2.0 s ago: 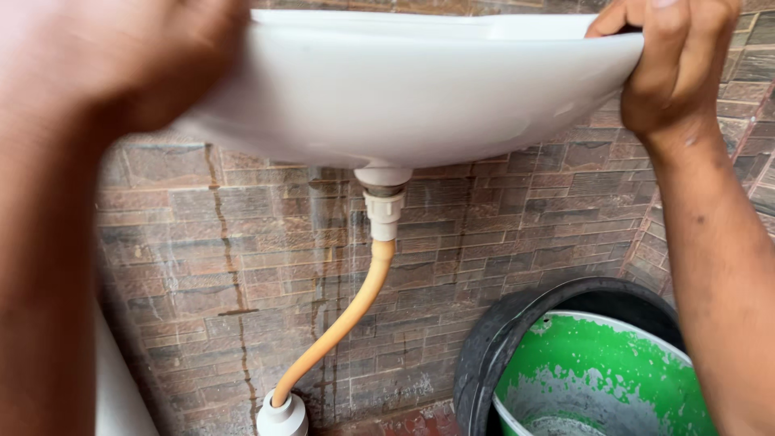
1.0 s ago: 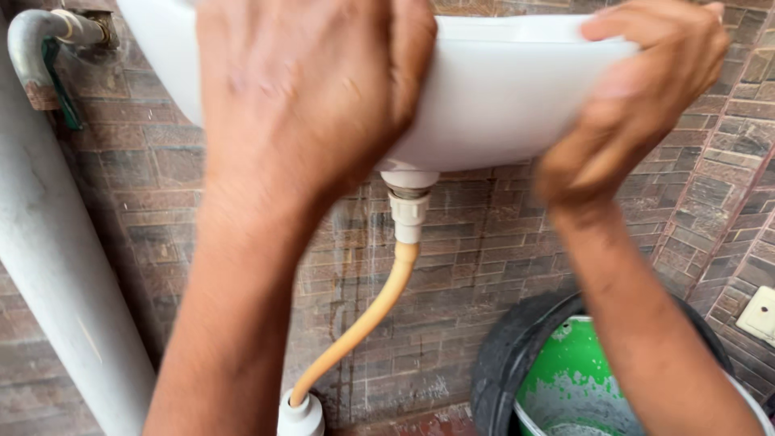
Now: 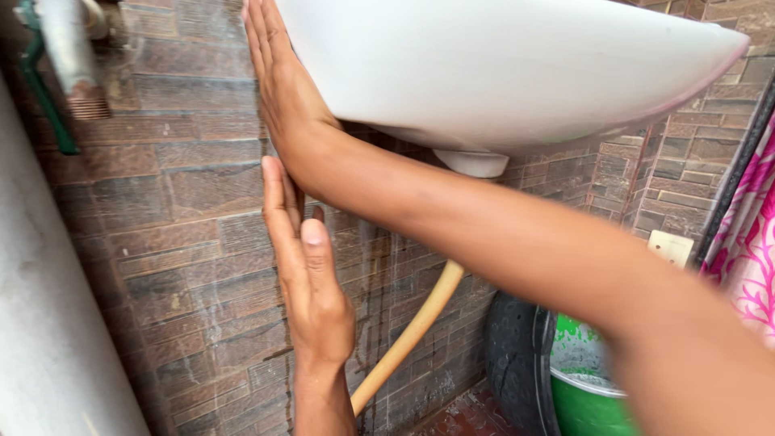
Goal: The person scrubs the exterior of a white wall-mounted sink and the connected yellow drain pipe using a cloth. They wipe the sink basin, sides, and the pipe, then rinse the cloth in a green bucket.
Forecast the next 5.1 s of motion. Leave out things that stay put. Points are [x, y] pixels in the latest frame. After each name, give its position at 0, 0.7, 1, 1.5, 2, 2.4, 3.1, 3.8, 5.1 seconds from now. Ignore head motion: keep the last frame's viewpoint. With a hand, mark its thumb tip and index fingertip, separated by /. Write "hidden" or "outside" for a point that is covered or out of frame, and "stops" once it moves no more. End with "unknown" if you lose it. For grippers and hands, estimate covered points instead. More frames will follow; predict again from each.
left hand: [312, 221]/[273, 160] [247, 250]/[241, 198] [229, 243]/[226, 186] [294, 249]/[294, 188] [339, 244]/[333, 190] [318, 243]/[308, 179] [233, 259]/[245, 204] [192, 250]/[218, 177] [335, 233]/[369, 185]
right hand: [311, 121]/[265, 48] [317, 112]/[295, 47] [326, 143]/[264, 94] [431, 162]/[378, 136] [441, 183]/[392, 136] [345, 133]/[332, 58] [405, 124]/[396, 17] [428, 91]/[421, 70] [630, 12]/[615, 43]

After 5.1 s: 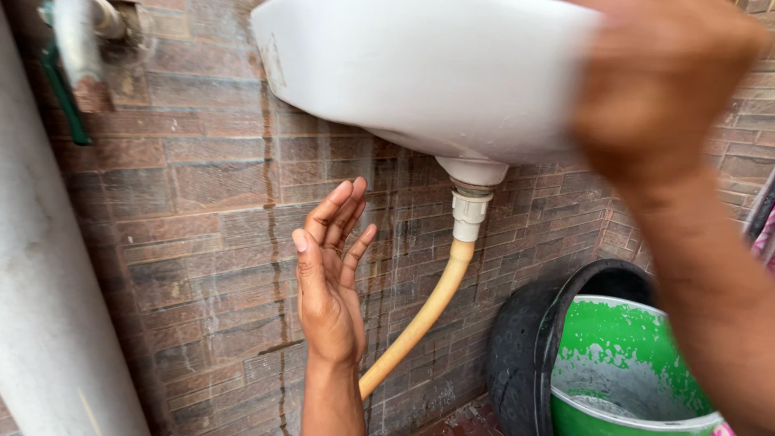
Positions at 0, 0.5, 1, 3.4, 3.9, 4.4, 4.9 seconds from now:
left hand: [299, 233]/[344, 188] [309, 239]/[340, 194] [282, 242]/[318, 200] [247, 245]/[297, 198] [280, 253]/[323, 200] [531, 201]/[527, 159] outside
right hand: [605, 22]/[597, 54] [450, 172]/[422, 153] [352, 174]/[328, 123] [480, 89]/[461, 71] [321, 19]/[347, 26] [689, 17]/[638, 54] [735, 42]/[665, 61]

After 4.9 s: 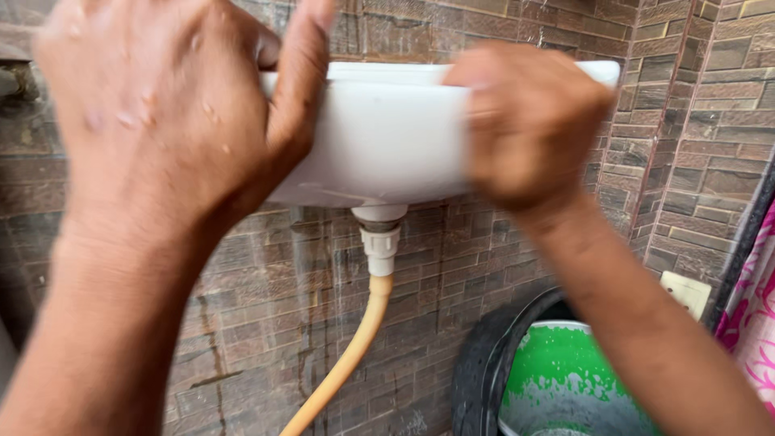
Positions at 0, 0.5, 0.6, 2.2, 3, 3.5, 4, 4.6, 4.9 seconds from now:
left hand: [284, 33]/[254, 58] [313, 22]/[284, 85] [317, 19]/[287, 98] unknown
right hand: [488, 88]/[468, 100] [433, 56]/[441, 111] [376, 53]/[399, 110] unknown

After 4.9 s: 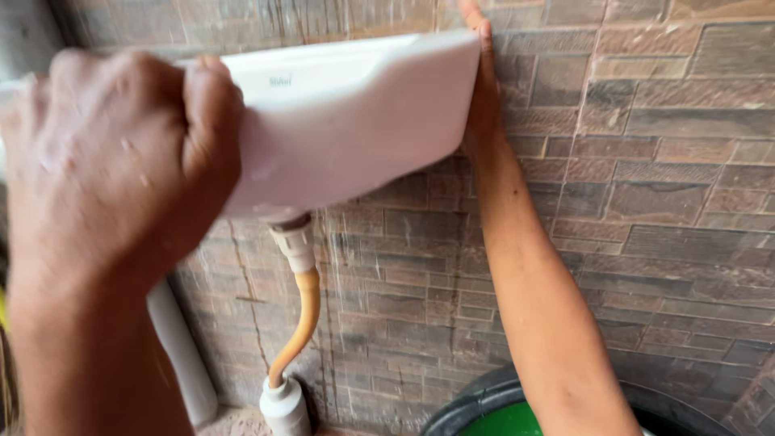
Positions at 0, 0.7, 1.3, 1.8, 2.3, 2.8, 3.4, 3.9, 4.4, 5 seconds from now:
left hand: [208, 71]/[198, 141] [364, 63]/[317, 115] [362, 60]/[321, 129] [355, 46]/[327, 130] [320, 76]/[280, 165] [2, 101]/[79, 138] outside/[61, 144] outside/[8, 143] outside outside
right hand: [481, 16]/[454, 44] [508, 24]/outside [461, 118]/[506, 24] [518, 44]/outside [349, 97]/[341, 68] [409, 18]/[378, 73] [235, 167]/[274, 108] [116, 132]/[164, 100] [266, 258]/[202, 253] [178, 227]/[114, 208]

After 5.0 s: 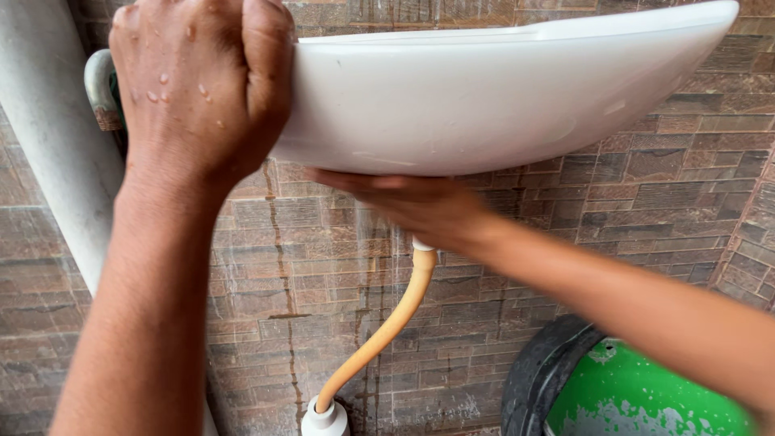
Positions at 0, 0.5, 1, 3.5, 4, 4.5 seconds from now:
right hand: [363, 199]/[342, 172] [303, 196]/[258, 159] [523, 153]/[612, 45] [506, 92]/[519, 64] [468, 133]/[476, 79] [434, 171]/[399, 142]

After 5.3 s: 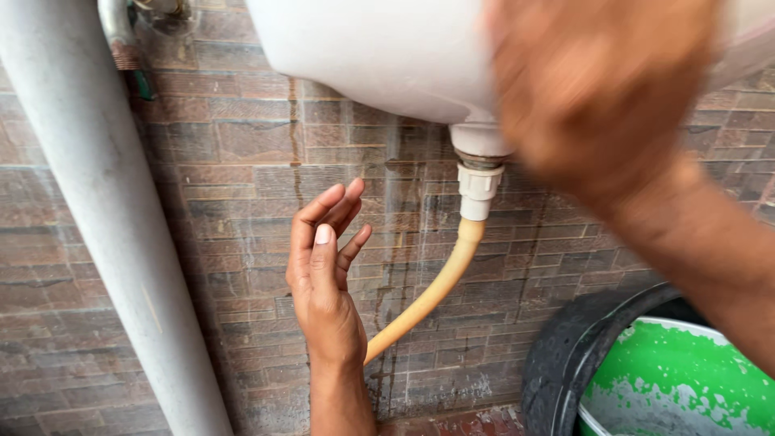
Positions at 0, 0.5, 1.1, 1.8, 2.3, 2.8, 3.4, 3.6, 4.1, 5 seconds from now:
left hand: [324, 226]/[337, 188] [358, 221]/[376, 183] [330, 234]/[348, 198] [287, 248]/[309, 218] [335, 233]/[353, 206] [346, 242]/[366, 217] [410, 227]/[434, 202] [398, 228]/[431, 209] [424, 226]/[453, 209] [353, 232]/[380, 206]
right hand: [485, 57]/[485, 37] [443, 86]/[382, 44] [416, 93]/outside [524, 111]/[509, 36] [369, 151]/[345, 97] [488, 31]/outside outside/[691, 11] outside/[716, 2] outside [347, 112]/[297, 100]

